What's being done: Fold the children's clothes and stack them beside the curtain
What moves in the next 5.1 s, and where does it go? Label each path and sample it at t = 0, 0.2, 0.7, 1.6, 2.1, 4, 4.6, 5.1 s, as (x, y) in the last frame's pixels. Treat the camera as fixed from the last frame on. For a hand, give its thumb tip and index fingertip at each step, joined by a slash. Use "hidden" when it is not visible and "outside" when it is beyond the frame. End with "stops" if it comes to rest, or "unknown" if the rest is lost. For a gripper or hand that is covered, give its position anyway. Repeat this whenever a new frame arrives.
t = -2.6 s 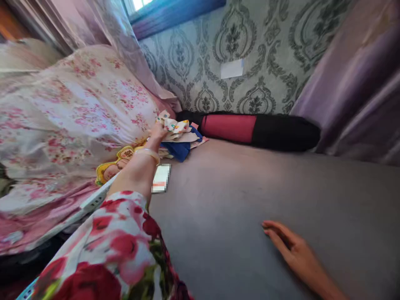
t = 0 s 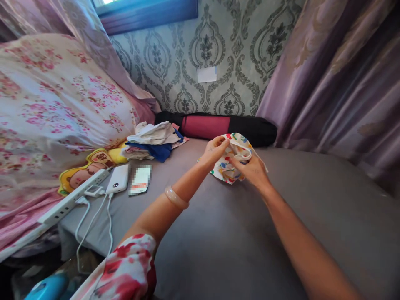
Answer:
white child's shirt with colorful letters: (230, 158) (235, 156) (232, 162) (231, 163) (232, 168) (248, 147) (249, 119) (240, 121)
left hand: (232, 140)/(233, 140) (223, 149)/(226, 146) (225, 146)/(229, 128) (202, 137)/(204, 137) (212, 148)/(208, 150) (208, 113)/(206, 113) (206, 89)/(210, 87) (214, 90)/(215, 93)
right hand: (231, 158)/(231, 152) (236, 161)/(236, 151) (242, 170)/(234, 151) (257, 167)/(252, 163) (253, 158)/(248, 159) unknown

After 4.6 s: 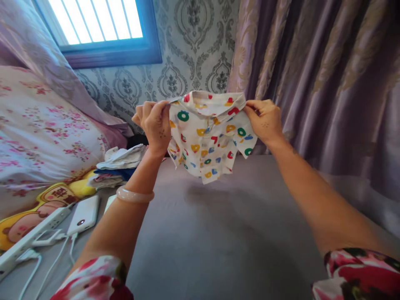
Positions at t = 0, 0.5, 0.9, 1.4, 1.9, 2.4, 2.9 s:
white child's shirt with colorful letters: (208, 135) (203, 137) (208, 147) (207, 145) (205, 150) (202, 186) (202, 202)
left hand: (173, 116)/(176, 114) (179, 116)/(181, 118) (175, 117)/(178, 117) (174, 114)/(179, 113) (157, 119)/(159, 115) (147, 109)/(146, 107) (179, 158)/(181, 157)
right hand: (240, 111)/(236, 113) (232, 112)/(229, 115) (233, 115)/(230, 116) (235, 114)/(232, 114) (242, 117)/(239, 117) (245, 107)/(244, 108) (223, 155)/(223, 156)

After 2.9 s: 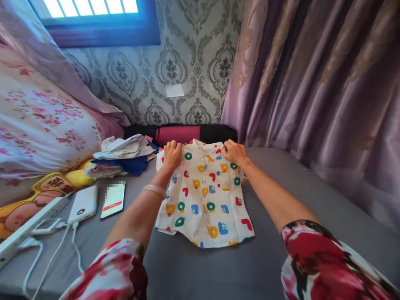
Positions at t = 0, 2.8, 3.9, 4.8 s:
left hand: (180, 149)/(182, 149) (175, 158)/(174, 160) (172, 161)/(169, 163) (195, 160)/(196, 160)
right hand: (225, 147)/(225, 148) (227, 159)/(230, 157) (240, 162)/(240, 160) (214, 159)/(215, 156)

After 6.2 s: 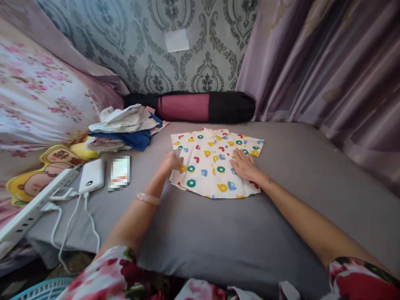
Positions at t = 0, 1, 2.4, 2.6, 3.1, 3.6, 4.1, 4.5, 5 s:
white child's shirt with colorful letters: (214, 163) (213, 161) (207, 162) (206, 162) (204, 161) (213, 165) (210, 163) (209, 164) (205, 166)
left hand: (182, 158)/(177, 161) (180, 159)/(180, 154) (257, 150)/(260, 151) (265, 152)/(261, 149) (258, 144)/(256, 144) (238, 134)/(237, 134) (222, 136)/(221, 134) (219, 139)/(215, 131) (219, 143)/(219, 138)
right hand: (231, 161)/(233, 151) (230, 167)/(232, 158) (249, 166)/(249, 169) (249, 168)/(248, 169) (247, 168)/(248, 172) (245, 168)/(246, 172) (229, 173)/(233, 169) (232, 165)/(231, 171) (229, 145)/(230, 140)

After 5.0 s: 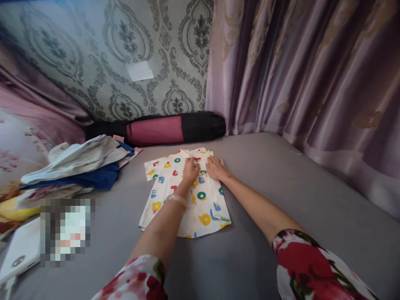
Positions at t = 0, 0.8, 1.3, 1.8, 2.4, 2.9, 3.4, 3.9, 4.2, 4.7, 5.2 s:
left hand: (197, 164)/(196, 158) (196, 166)/(198, 156) (201, 166)/(204, 161) (204, 167)/(208, 167) (203, 167)/(205, 168) (203, 169)/(204, 170) (202, 176)/(207, 175) (188, 185)/(190, 177) (172, 190)/(170, 181) (157, 194)/(159, 186) (152, 195)/(149, 196)
right hand: (207, 164)/(207, 158) (207, 157)/(207, 152) (209, 158)/(207, 152) (210, 155)/(207, 152) (199, 153)/(198, 152) (201, 151)/(200, 152) (198, 157)/(199, 153) (195, 159)/(199, 153) (194, 159)/(198, 153) (189, 158)/(191, 151) (161, 163)/(165, 158)

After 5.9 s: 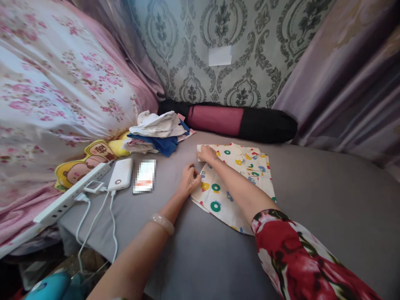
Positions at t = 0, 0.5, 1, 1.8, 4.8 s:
left hand: (199, 176)/(197, 177) (199, 175)/(198, 176) (201, 176)/(200, 177) (225, 181)/(223, 182) (229, 149)/(228, 150)
right hand: (198, 152)/(201, 150) (200, 154)/(201, 150) (218, 150)/(217, 143) (241, 159)/(241, 150) (233, 164)/(229, 162)

